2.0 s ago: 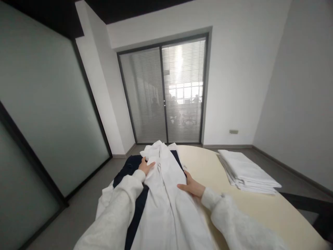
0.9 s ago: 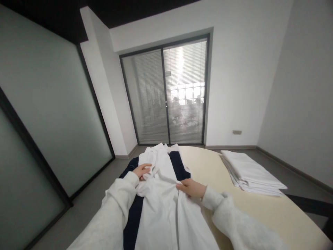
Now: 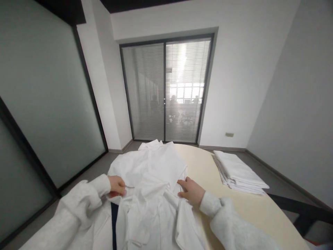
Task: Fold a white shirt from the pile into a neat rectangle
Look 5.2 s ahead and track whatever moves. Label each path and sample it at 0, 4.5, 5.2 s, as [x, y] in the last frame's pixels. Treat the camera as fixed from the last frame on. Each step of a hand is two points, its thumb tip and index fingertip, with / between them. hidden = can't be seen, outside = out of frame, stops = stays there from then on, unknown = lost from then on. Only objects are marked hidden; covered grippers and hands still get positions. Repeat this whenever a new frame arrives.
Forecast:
white shirt: [239, 170] [141, 192] [152, 190]
left hand: [127, 193]/[121, 197] [112, 164]/[113, 163] [132, 165]/[126, 161]
right hand: [180, 195]/[178, 183] [160, 160]/[160, 149] [188, 168]/[188, 171]

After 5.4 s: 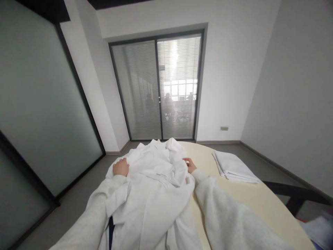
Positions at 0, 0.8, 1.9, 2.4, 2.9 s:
white shirt: [153, 189] [150, 195] [155, 197] stops
white shirt: [234, 167] [234, 167] [218, 149] [208, 136] [157, 192]
left hand: [128, 164]/[126, 161] [139, 193]/[144, 188] [165, 197]/[170, 184] [163, 176]/[163, 164] [144, 164]/[149, 158]
right hand: [182, 165]/[182, 161] [168, 183]/[167, 185] unknown

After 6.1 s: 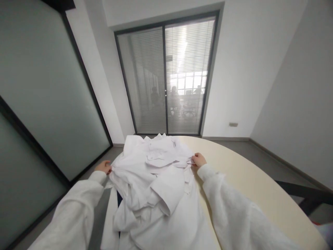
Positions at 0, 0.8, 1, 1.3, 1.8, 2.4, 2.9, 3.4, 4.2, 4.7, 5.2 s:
white shirt: [153, 177] [152, 183] [153, 189] [154, 187] [151, 182] [154, 178] [153, 181] [153, 179] [174, 183] [179, 183] [179, 180]
left hand: [112, 165]/[112, 160] [101, 195]/[101, 198] [120, 181]/[123, 181] [145, 173]/[143, 162] [145, 156]/[140, 158] [147, 153]/[143, 151] unknown
right hand: [192, 154]/[192, 152] [197, 189]/[193, 200] [193, 177]/[189, 179] [169, 186]/[172, 169] [170, 155]/[172, 158] [174, 145]/[175, 144] [181, 144]/[181, 144] [175, 143]/[175, 143] [224, 152]/[228, 150] [201, 224]/[195, 213] [239, 186]/[229, 186]

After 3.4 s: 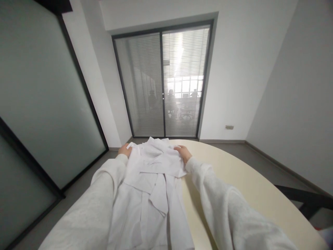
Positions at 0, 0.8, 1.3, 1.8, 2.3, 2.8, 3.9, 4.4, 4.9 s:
white shirt: [151, 187] [174, 191] [179, 192] [179, 189] [192, 200] [184, 195] [182, 193] [179, 196] [186, 196]
left hand: [132, 148]/[131, 147] [160, 162]/[155, 161] [158, 164]/[155, 162] [153, 157]/[152, 156] [164, 180]/[161, 178] [177, 158]/[177, 153] [170, 161]/[166, 161] [160, 154]/[157, 155] [165, 160]/[159, 160]
right hand: [174, 149]/[174, 148] [224, 157]/[228, 155] [205, 241]/[198, 227] [242, 195]/[232, 195] [233, 198]/[238, 200] unknown

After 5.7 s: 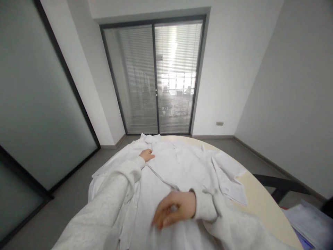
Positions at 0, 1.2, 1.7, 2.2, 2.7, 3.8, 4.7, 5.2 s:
white shirt: [176, 181] [181, 188] [176, 190] [177, 189] [179, 188] [179, 188] [180, 186] [179, 184]
left hand: [154, 156]/[152, 153] [172, 177]/[177, 171] [171, 164]/[173, 162] [170, 167]/[171, 163] [167, 161]/[169, 156] [158, 190]/[165, 193] unknown
right hand: [165, 225]/[153, 222] [228, 161]/[230, 163] [187, 153]/[188, 156] [198, 151]/[197, 151] [207, 160]/[209, 162] [209, 157]/[209, 157] [208, 153]/[209, 154] [205, 154]/[204, 150]

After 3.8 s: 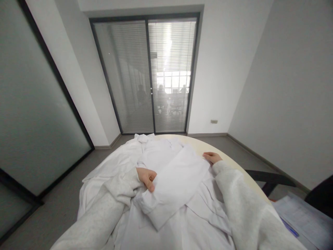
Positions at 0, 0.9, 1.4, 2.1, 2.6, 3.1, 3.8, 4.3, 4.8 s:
white shirt: [174, 187] [175, 184] [175, 183] [174, 181] [174, 182] [175, 180] [173, 180] [171, 177] [173, 180]
right hand: [203, 155]/[204, 154] [203, 151]/[204, 152] [200, 151]/[199, 147] [198, 150]/[195, 144] [209, 159]/[210, 159] [209, 158]/[207, 153] [185, 209]/[183, 195] [182, 207]/[180, 202] [200, 181]/[197, 170]

